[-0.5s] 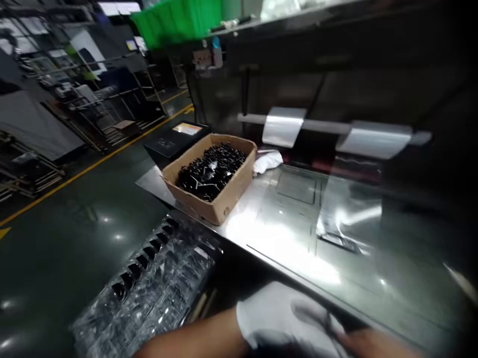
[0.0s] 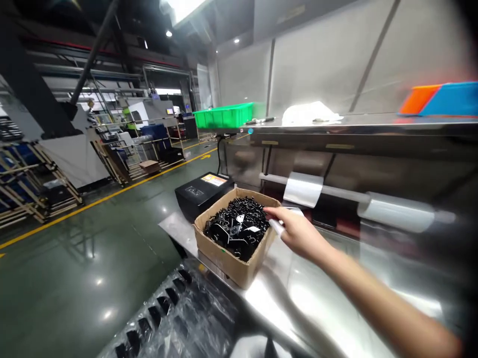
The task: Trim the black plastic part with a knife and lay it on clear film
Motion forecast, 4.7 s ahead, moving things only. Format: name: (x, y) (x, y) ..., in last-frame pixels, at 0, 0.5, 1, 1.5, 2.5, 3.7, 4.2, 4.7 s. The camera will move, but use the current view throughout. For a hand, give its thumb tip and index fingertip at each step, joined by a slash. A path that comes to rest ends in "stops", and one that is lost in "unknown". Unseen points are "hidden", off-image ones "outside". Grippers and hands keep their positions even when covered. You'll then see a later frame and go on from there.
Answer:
right hand: (280, 226)/(265, 213) outside outside outside outside outside outside outside

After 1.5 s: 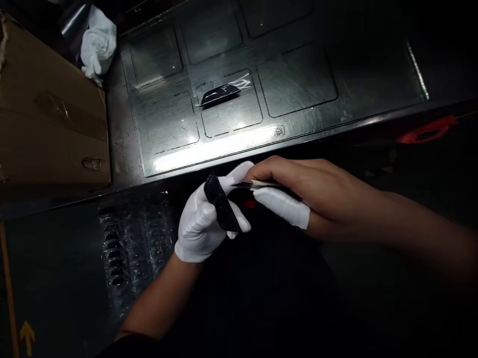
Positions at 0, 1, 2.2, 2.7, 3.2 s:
black plastic part: (222, 204) (223, 212) (234, 203) (228, 198) (237, 208)
beige utility knife: (261, 185) (253, 197) (253, 201) (273, 187) (249, 177)
left hand: (211, 199)/(239, 180) (211, 207)/(243, 191) (222, 197)/(248, 184) (223, 194)/(243, 179) (234, 208)/(252, 193)
right hand: (257, 203)/(236, 191) (242, 238)/(253, 205) (245, 231)/(258, 200) (271, 205)/(273, 203) (289, 177)/(244, 168)

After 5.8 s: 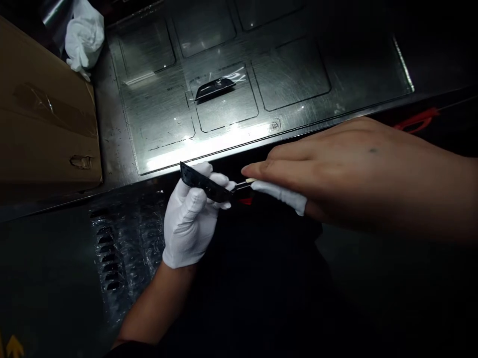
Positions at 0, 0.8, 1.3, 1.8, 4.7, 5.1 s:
black plastic part: (205, 185) (210, 185) (207, 184) (199, 183) (281, 189) (300, 182)
beige utility knife: (250, 183) (251, 185) (249, 183) (330, 85) (384, 45) (384, 45)
red air blow gun: (418, 121) (418, 121) (418, 121) hidden hidden (435, 120)
left hand: (200, 182)/(207, 168) (209, 180)/(211, 168) (215, 184)/(209, 167) (190, 180)/(196, 165) (298, 194)/(287, 189) (325, 186)/(310, 174)
right hand: (265, 189)/(266, 172) (265, 195)/(257, 183) (267, 192)/(260, 188) (335, 95)/(301, 76) unknown

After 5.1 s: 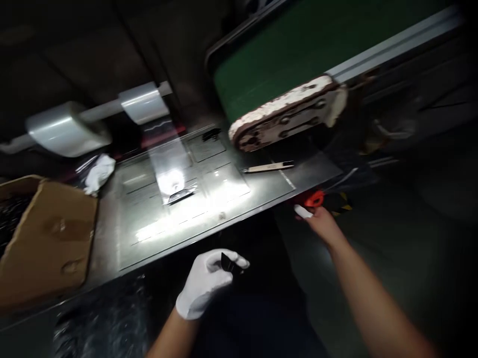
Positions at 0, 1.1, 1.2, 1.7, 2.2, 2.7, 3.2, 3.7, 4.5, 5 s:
black plastic part: (231, 266) (227, 249) (232, 257) (254, 255) (196, 214) (179, 213) stops
black plastic part: (180, 196) (184, 193) (185, 193) (189, 205) (193, 221) (195, 220) (195, 220) (193, 222) stops
beige utility knife: (269, 167) (269, 167) (269, 167) (269, 167) (269, 167) (269, 167) (269, 167) (267, 166) (194, 211) (250, 180)
clear film strip: (170, 164) (170, 164) (167, 158) (170, 164) (173, 175) (173, 169) (167, 169) (161, 166) stops
left hand: (235, 274)/(235, 259) (170, 221)/(173, 202) (173, 205)/(180, 196) (176, 212)/(184, 206) (181, 245)/(183, 234) (177, 243)/(181, 231) (170, 244)/(170, 233) (138, 234)/(139, 224) (160, 226)/(161, 223) (165, 228)/(169, 222)
right hand: (289, 206)/(289, 204) (218, 277)/(230, 274) (228, 282)/(239, 280) (250, 278)/(258, 276) (206, 223)/(201, 222) (188, 206)/(188, 210) (209, 202)/(204, 201) (272, 174)/(265, 167) (200, 206)/(178, 212) (266, 183)/(239, 179)

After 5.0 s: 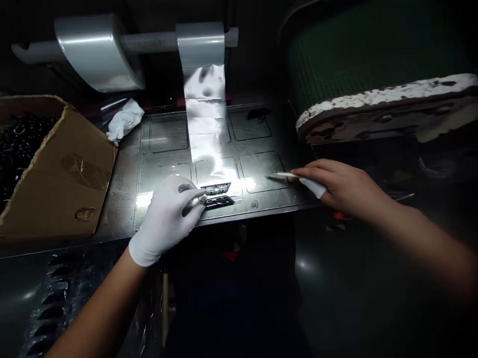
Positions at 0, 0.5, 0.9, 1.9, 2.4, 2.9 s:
black plastic part: (219, 202) (215, 215) (203, 258) outside hidden hidden
beige utility knife: (293, 177) (287, 166) (292, 170) stops
left hand: (204, 202)/(208, 197) (201, 216)/(215, 213) (185, 268)/(184, 253) outside outside (227, 195)/(232, 195)
right hand: (324, 185)/(291, 173) (304, 184)/(296, 172) (194, 288)/(202, 280) (207, 267)/(202, 256) (235, 244)/(235, 241) (238, 238)/(239, 235)

